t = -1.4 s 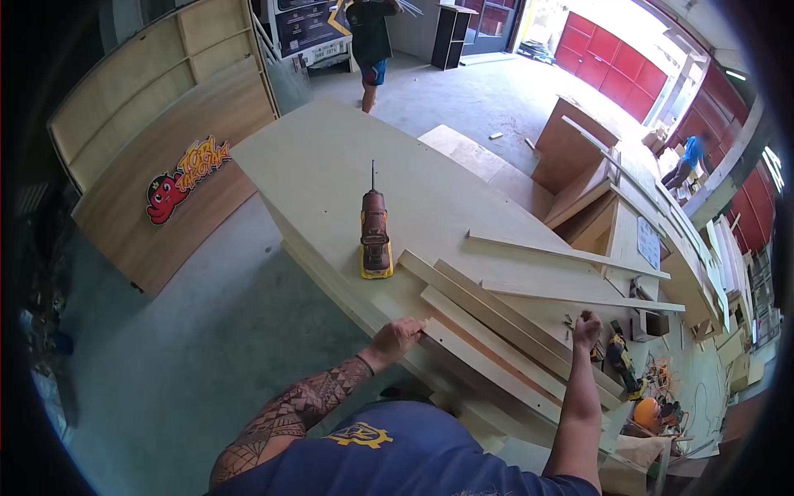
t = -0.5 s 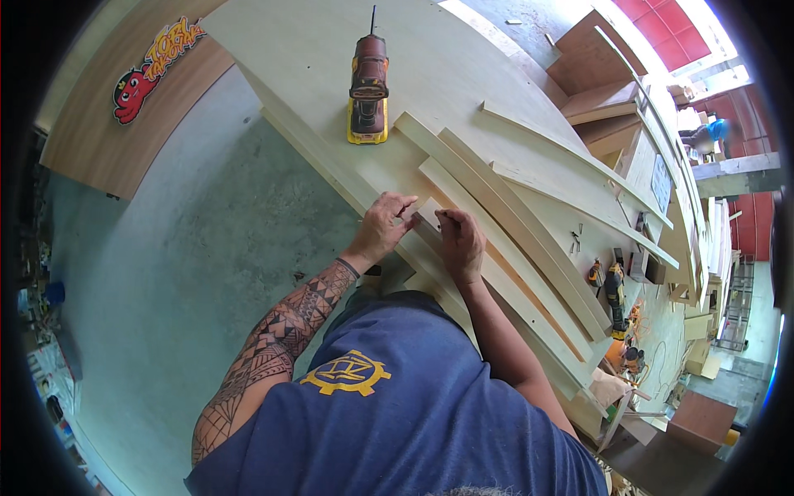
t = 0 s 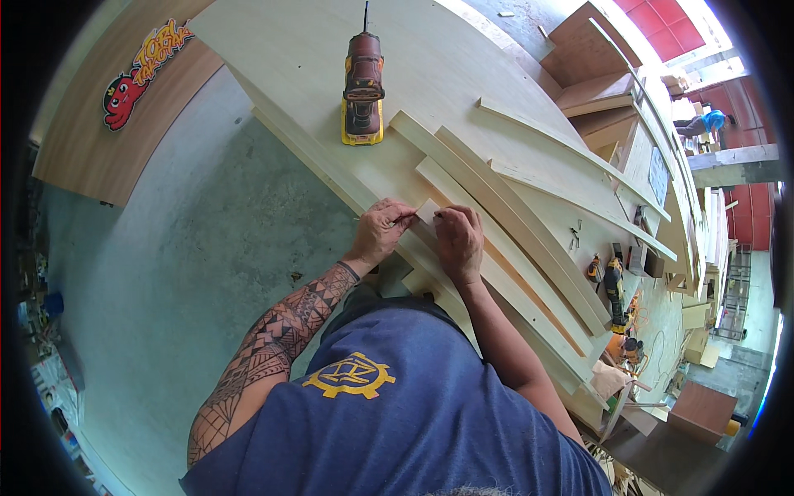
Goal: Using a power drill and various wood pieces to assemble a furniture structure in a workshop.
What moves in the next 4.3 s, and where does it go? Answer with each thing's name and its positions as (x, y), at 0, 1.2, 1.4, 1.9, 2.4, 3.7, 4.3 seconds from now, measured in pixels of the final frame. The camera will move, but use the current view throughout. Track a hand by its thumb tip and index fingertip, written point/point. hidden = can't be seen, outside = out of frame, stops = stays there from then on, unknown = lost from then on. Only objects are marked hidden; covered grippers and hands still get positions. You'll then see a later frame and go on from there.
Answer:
red and yellow cordless drill: (363, 84) (361, 81) (339, 79) (334, 196) (362, 193) (406, 178) (425, 183)
left hand: (412, 219)/(415, 210) (388, 113)/(369, 94) (366, 94)/(359, 87) (355, 216)/(355, 184) (381, 232)/(372, 201) (423, 227)/(408, 190) (435, 228)/(423, 192)
right hand: (440, 221)/(442, 213) (439, 223)/(436, 215) (430, 223)/(427, 216) stops

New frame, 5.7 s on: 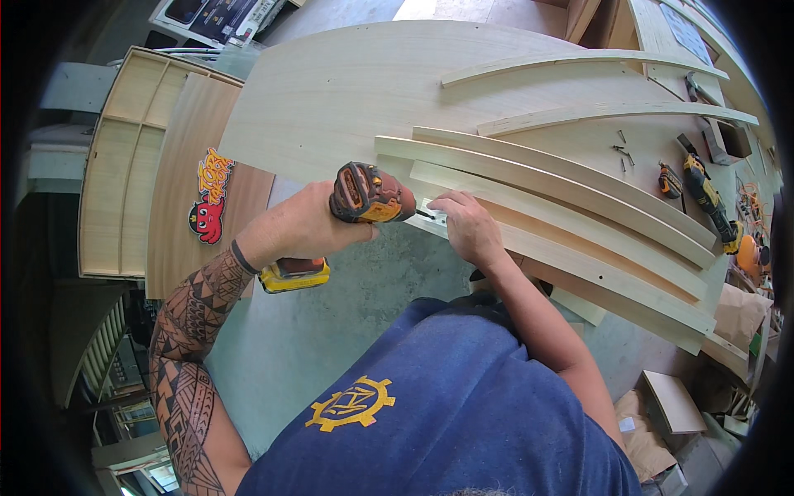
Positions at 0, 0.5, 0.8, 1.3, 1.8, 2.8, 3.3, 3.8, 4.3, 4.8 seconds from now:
red and yellow cordless drill: (360, 203) (362, 206) (362, 206) (347, 249) (341, 239) (567, 293) (608, 328) (602, 320) (640, 325) (699, 309)
pale wood strip assembly with screw holes: (571, 267) (571, 266) (571, 266) (590, 254) (590, 254) (590, 254) (590, 254) (590, 254) (581, 254) (598, 252)
small dark screw: hidden hidden hidden hidden (611, 172) (672, 292) (695, 280) (686, 280) (686, 306) (708, 323)
left hand: (369, 236)/(368, 214) (376, 234)/(374, 209) (379, 233)/(362, 231) (372, 259)/(360, 261) (360, 252)/(360, 243) (574, 311)/(587, 293) (619, 344)/(622, 320) (611, 337)/(613, 311) (636, 347)/(640, 322) (688, 344)/(694, 306)

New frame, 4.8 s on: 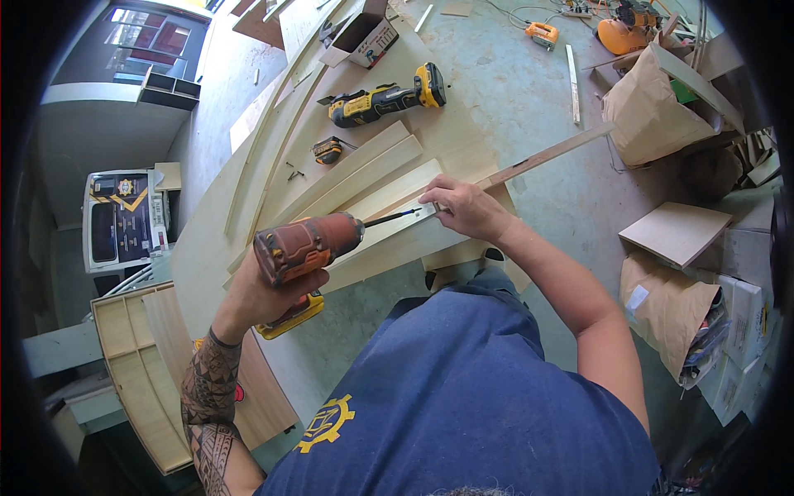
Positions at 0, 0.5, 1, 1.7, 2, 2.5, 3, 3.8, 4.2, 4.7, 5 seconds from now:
red and yellow cordless drill: (305, 252) (319, 240) (319, 236) (325, 212) (328, 209) (332, 210) (339, 218) (344, 224) (346, 225) (343, 217) (358, 227)
pale wood strip assembly with screw holes: (368, 233) (377, 234) (376, 234) (363, 247) (364, 247) (365, 251) (388, 237) (393, 236) (397, 233) (400, 229) (263, 297)
short thin wood strip end: (552, 150) (557, 149) (556, 148) (553, 149) (555, 149) (556, 147) (557, 146) (556, 146) (556, 145) (554, 147) (535, 158)
left hand: (323, 282)/(315, 248) (336, 269)/(337, 236) (337, 267)/(335, 234) (347, 243)/(343, 219) (346, 242)/(346, 217) (345, 240)/(347, 218) (350, 251)/(352, 226) (361, 253)/(361, 230) (363, 251)/(365, 230) (366, 241)/(364, 214) (376, 259)/(371, 233)

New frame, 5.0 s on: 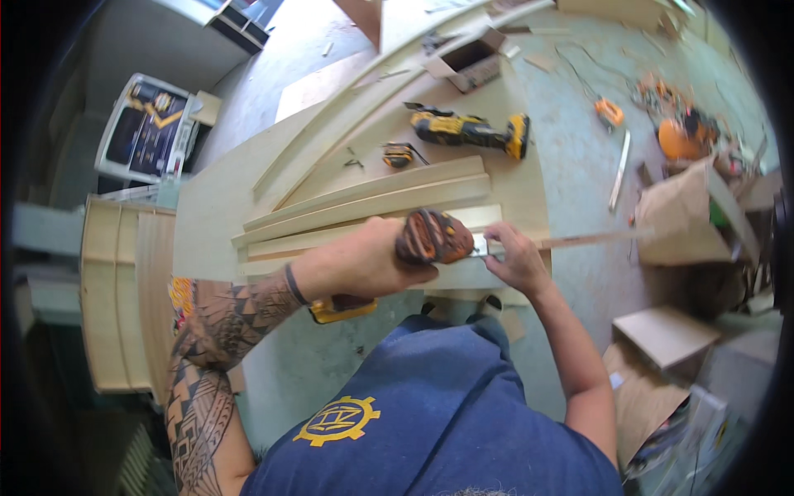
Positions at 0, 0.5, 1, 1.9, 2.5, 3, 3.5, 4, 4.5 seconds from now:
red and yellow cordless drill: (424, 243) (300, 318) (274, 365) (267, 335) (268, 337) (267, 339) (266, 337) (259, 334) (237, 315)
pale wood strip assembly with screw holes: (275, 265) (360, 251) (360, 251) (360, 251) (360, 251) (360, 251) (360, 251) (360, 251) (353, 249)
small dark screw: hidden hidden (392, 142) (369, 256) (366, 256) (361, 257) (363, 257) (359, 254) (315, 263)
left hand: (432, 279)/(433, 252) (331, 326)/(323, 312) (302, 366)/(298, 365) (299, 344)/(294, 334) (301, 345)/(293, 327) (298, 346)/(291, 329) (295, 346)/(289, 324) (287, 337)/(282, 319) (259, 325)/(256, 306)
right hand: (491, 255)/(490, 236) (379, 173)/(388, 163) (371, 151)/(374, 146) (346, 265)/(340, 261) (343, 264)/(335, 263) (337, 265)/(330, 263) (340, 268)/(331, 266) (338, 273)/(327, 265) (367, 261)/(365, 238)

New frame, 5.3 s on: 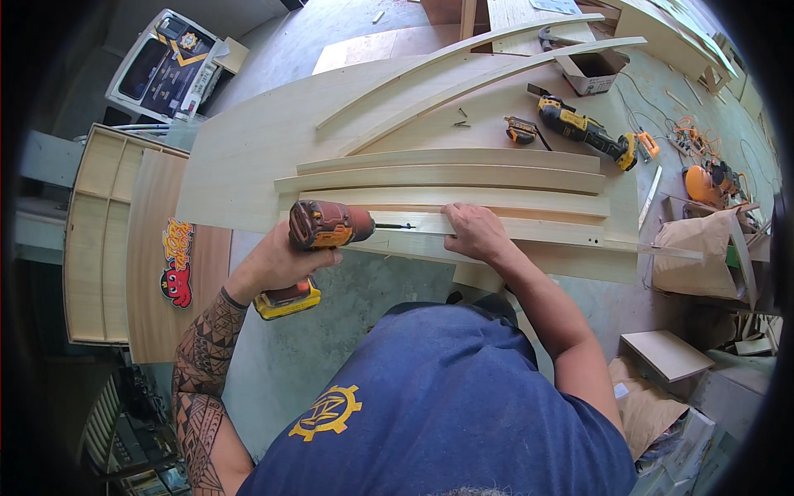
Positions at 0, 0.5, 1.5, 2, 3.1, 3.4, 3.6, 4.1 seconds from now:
red and yellow cordless drill: (323, 236) (335, 221) (346, 220) (320, 177) (403, 119) stops
yellow and black oscillating multi-tool: (584, 130) (584, 130) (584, 130) (584, 130) (593, 134) (556, 226) (506, 304) (531, 389)
pale wood strip assembly with screw holes: (424, 224) (422, 228) (422, 230) (480, 218) stops
short thin wood strip end: (660, 252) (657, 250) (656, 248) (659, 252) (659, 252) (659, 252) (659, 252) (676, 247)
left hand: (339, 260)/(335, 238) (350, 246)/(352, 218) (363, 244)/(356, 228) (348, 188)/(343, 175) (562, 194)/(527, 159) (604, 241)/(544, 216) (533, 308)/(483, 284) (539, 397)/(519, 379)
right hand: (449, 238)/(451, 218) (450, 239)/(450, 220) (448, 241)/(443, 218) (460, 220)/(466, 193) (604, 179)/(615, 159) (573, 297)/(607, 261) (595, 288)/(603, 264) (653, 240)/(656, 237)

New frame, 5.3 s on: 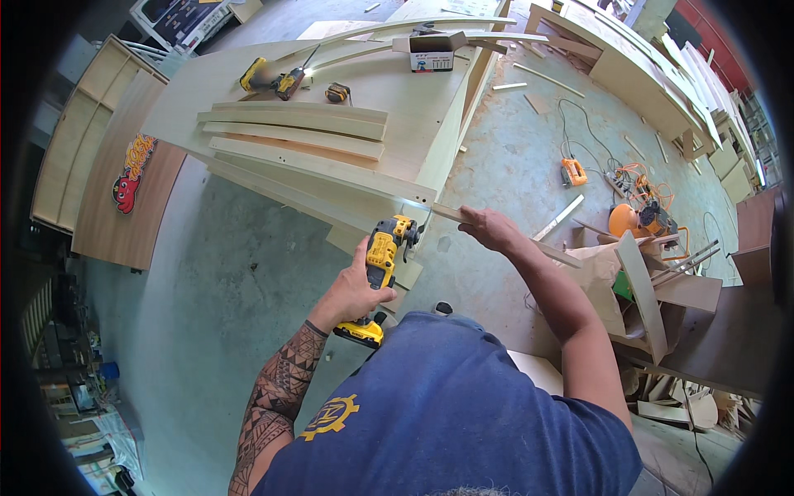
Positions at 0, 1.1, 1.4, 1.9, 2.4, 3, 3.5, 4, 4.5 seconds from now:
yellow and black oscillating multi-tool: (381, 267) (381, 257) (381, 257) (381, 255) (382, 247) (385, 247) (369, 260) (357, 153) (393, 95)
short thin wood strip end: (509, 236) (511, 234) (511, 235) (511, 234) (511, 234) (504, 249) (540, 269) hidden hidden
left hand: (391, 292)/(368, 237) (392, 284)/(369, 232) (393, 284)/(371, 232) (394, 283)/(369, 230) (393, 275)/(371, 222) (395, 272)/(373, 222) (384, 292)/(359, 236) (372, 156)/(340, 137) (413, 97)/(369, 92)
right hand: (462, 229)/(464, 216) (460, 227)/(464, 216) (459, 228)/(464, 218) (459, 228)/(463, 216) (457, 227)/(461, 216) (452, 249)/(455, 241) (534, 281)/(543, 272) (461, 208)/(470, 194) (443, 205)/(452, 208)

